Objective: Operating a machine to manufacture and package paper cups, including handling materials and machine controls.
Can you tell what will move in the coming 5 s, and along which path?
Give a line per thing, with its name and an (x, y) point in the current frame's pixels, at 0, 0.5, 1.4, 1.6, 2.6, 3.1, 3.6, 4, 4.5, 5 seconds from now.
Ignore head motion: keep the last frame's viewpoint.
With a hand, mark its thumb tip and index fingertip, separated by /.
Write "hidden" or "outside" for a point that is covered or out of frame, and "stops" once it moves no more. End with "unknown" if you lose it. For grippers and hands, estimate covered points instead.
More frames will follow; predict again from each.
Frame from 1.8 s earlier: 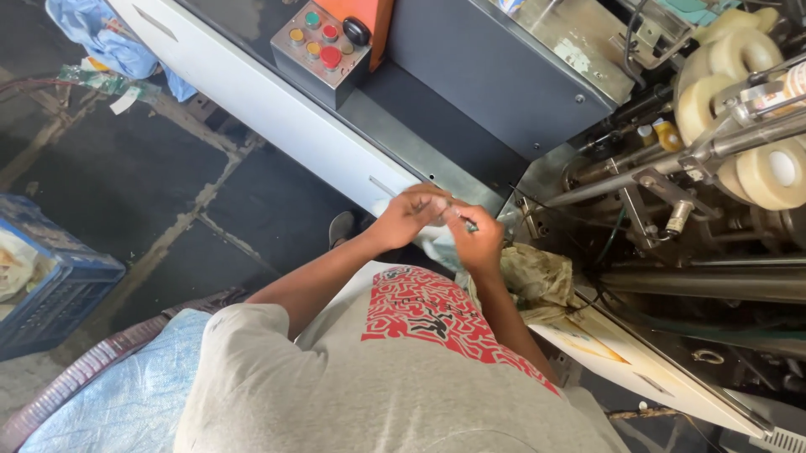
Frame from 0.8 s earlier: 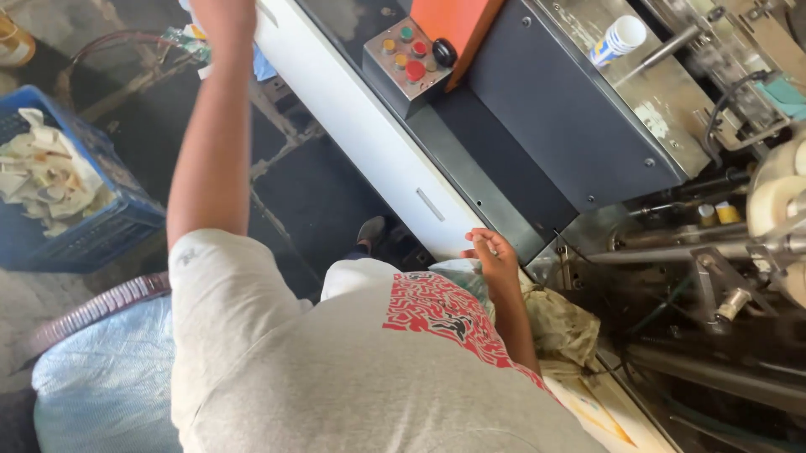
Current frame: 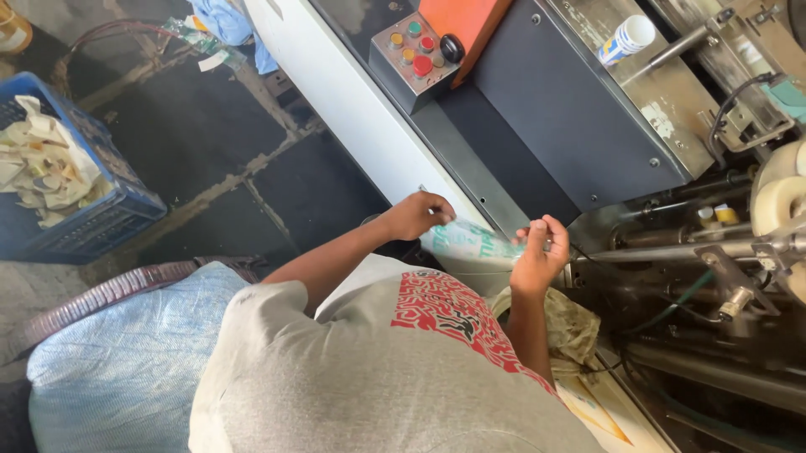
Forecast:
clear plastic sleeve with green print: (471, 243) (443, 249) (423, 207) (410, 184) (495, 127) (504, 102) (499, 126) (490, 125) (474, 115) (462, 145)
stack of white paper cups: hidden hidden hidden hidden hidden hidden (571, 149) (546, 135) (493, 108) (477, 134)
left hand: (448, 217)/(451, 219) (462, 231)/(462, 223) (455, 180)/(455, 183) (471, 157)/(469, 162) (483, 144)/(503, 131) (513, 115)/(517, 94) (498, 138)/(523, 109) (487, 155)/(515, 132) (481, 139)/(501, 115) (471, 154)/(490, 132)
right hand: (537, 223)/(541, 217) (449, 243)/(463, 210) (462, 187)/(464, 182) (435, 171)/(447, 167) unknown

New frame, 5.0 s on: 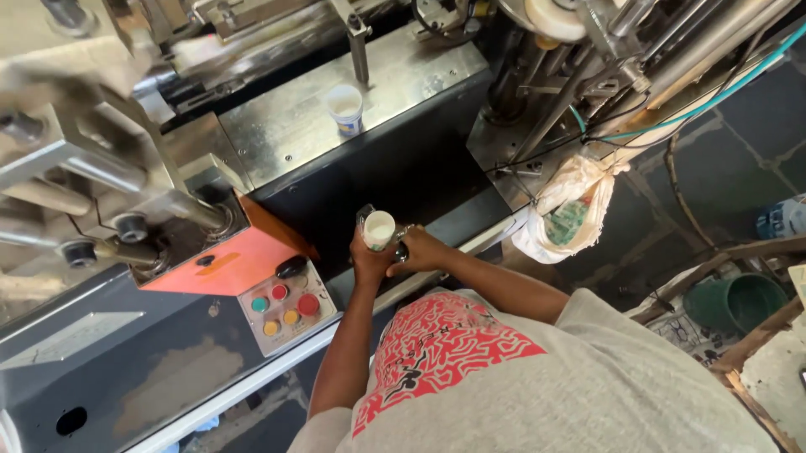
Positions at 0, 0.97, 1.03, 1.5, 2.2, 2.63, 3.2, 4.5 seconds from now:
clear plastic sleeve with green print: (388, 245) (390, 263) (393, 263) (389, 254) (389, 258) (396, 257) (399, 257) (410, 255)
stack of white paper cups: (378, 232) (381, 238) (382, 237) (386, 231) (379, 240) (382, 239) (386, 239) (405, 243)
left hand: (397, 237)/(376, 220) (400, 243)/(379, 230) (399, 243)/(378, 230) (402, 246)/(371, 227) (406, 247)/(375, 236) (409, 243)/(380, 234) (409, 241)/(380, 234) (429, 249)/(401, 239)
right hand: (389, 276)/(384, 240) (392, 267)/(381, 227) (392, 262)/(386, 228) (402, 251)/(392, 216) (407, 249)/(382, 233) (412, 241)/(387, 237) (413, 253)/(388, 238) (415, 261)/(412, 247)

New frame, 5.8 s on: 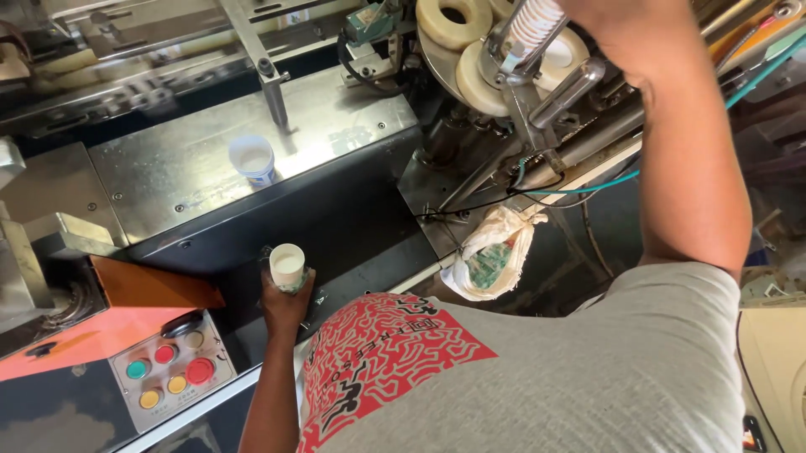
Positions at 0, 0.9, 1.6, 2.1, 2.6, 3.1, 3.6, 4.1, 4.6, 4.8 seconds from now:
clear plastic sleeve with green print: (288, 282) (294, 274) (313, 341) outside outside outside outside outside outside outside
stack of white paper cups: (287, 266) (297, 255) (311, 333) outside outside outside outside outside hidden hidden
stack of brown-printed paper cups: (534, 28) (525, 1) (292, 313) outside outside outside outside outside outside outside
left hand: (313, 271)/(275, 255) (317, 269)/(284, 256) (337, 336)/(300, 315) outside outside outside outside outside outside outside
right hand: outside outside (294, 353)/(273, 320) outside outside outside outside outside outside outside

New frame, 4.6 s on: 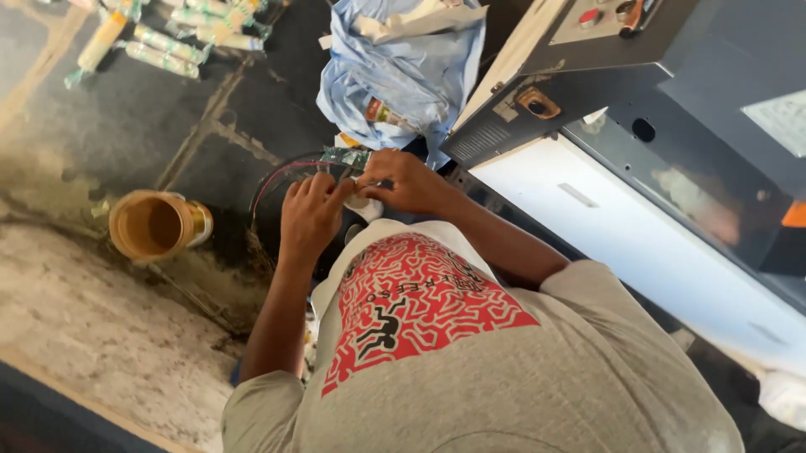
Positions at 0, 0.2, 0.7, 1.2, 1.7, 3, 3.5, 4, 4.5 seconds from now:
clear plastic sleeve with green print: (363, 199) (383, 185) (377, 200) (364, 204) (188, 108) hidden hidden hidden hidden
stack of brown-printed paper cups: (365, 205) (386, 198) (304, 156) (241, 124) (189, 97) hidden hidden hidden hidden
left hand: (340, 192)/(347, 186) (373, 193)/(379, 185) (373, 199)/(382, 205) (398, 200)/(393, 210) (167, 71)/(122, 77) (488, 162)/(496, 147) (501, 202)/(505, 187) (494, 211)/(498, 202) (515, 201)/(516, 186)
right hand: (363, 194)/(361, 182) (378, 175)/(375, 162) (380, 205)/(386, 191) (409, 169)/(406, 168) (464, 198)/(470, 192) (448, 341)/(448, 345) (515, 274)/(514, 268) (515, 295)/(513, 288) (497, 299)/(493, 300)

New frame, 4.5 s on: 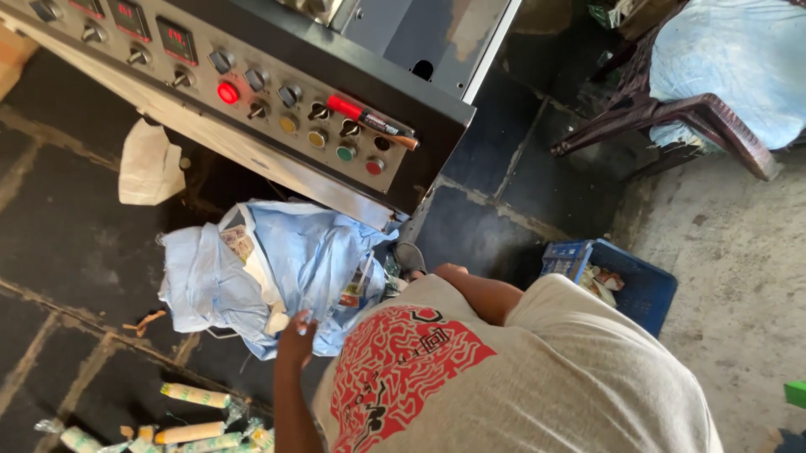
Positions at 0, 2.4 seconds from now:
left hand: (314, 320)/(304, 308) outside
right hand: (432, 279)/(436, 277) (298, 418)/(291, 410)

